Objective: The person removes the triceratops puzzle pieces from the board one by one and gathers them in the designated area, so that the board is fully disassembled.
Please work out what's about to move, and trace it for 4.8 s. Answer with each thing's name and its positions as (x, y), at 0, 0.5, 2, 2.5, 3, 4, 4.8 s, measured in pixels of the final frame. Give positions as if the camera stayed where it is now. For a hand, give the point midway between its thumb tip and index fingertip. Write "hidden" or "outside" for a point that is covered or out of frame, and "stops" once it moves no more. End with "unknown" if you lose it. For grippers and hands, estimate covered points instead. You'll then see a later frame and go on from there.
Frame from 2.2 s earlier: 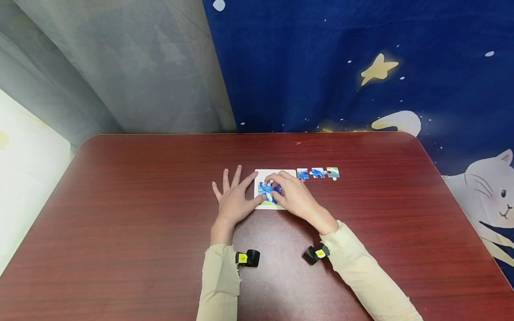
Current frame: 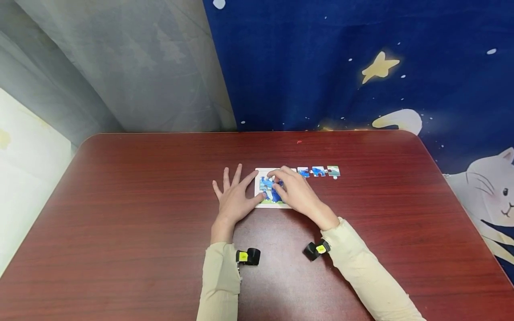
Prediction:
light blue puzzle piece: (267, 185) (289, 177) (306, 187) stops
right hand: (265, 181) (290, 171) (310, 184) (309, 186) (308, 186) (310, 183) (297, 179)

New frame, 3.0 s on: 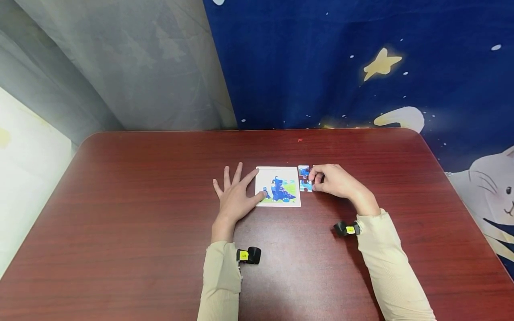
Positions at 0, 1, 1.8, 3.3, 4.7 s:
right hand: (309, 185) (311, 182) (298, 178) (275, 186) (276, 187)

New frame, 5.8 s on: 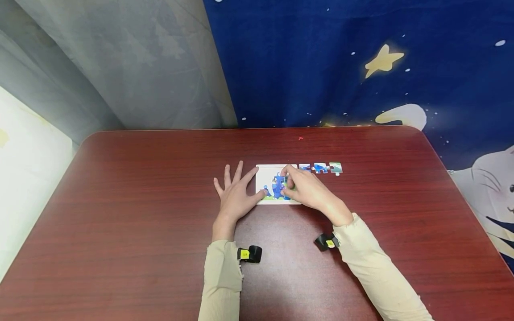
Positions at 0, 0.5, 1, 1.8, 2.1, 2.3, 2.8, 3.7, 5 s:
dark blue puzzle piece: (279, 182) (280, 182) (280, 180) (299, 177) (308, 176) (310, 177) (314, 177) (315, 178) (322, 184)
right hand: (277, 185) (277, 183) (279, 182) (298, 179) (308, 178) (310, 179) (315, 180) (316, 181) (322, 185)

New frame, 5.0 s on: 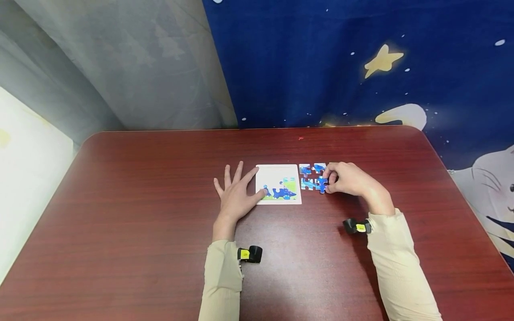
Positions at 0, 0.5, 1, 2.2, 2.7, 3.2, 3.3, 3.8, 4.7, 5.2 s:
right hand: (322, 185) (323, 183) (323, 183) (288, 187) (282, 191) stops

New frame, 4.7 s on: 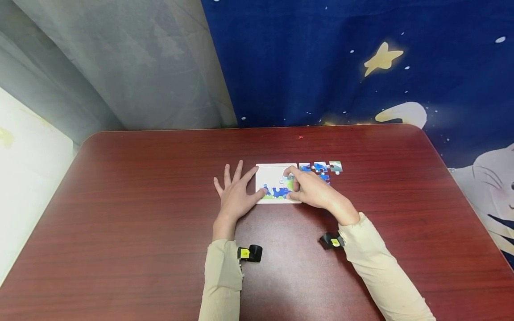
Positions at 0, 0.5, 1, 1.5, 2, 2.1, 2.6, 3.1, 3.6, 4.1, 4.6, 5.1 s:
green and pale blue puzzle piece: (290, 183) (291, 183) (290, 181) (290, 181) (306, 168) (310, 166) (324, 161) (345, 177) (341, 182) stops
right hand: (281, 187) (282, 186) (283, 184) (285, 180) (302, 170) (306, 167) (322, 163) (344, 179) (339, 183) (340, 182) (313, 180) (264, 197)

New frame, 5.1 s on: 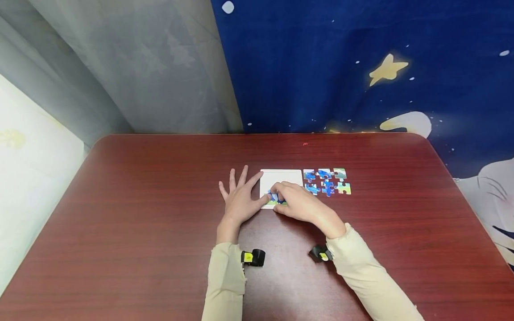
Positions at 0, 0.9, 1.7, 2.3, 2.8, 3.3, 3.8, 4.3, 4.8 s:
blue and green corner puzzle piece: (271, 200) (271, 198) (270, 199) (269, 199) (270, 198) (270, 196) (268, 195) (282, 186) (310, 182)
right hand: (268, 201) (269, 202) (269, 201) (269, 198) (269, 196) (269, 194) (267, 192) (279, 182) (309, 179)

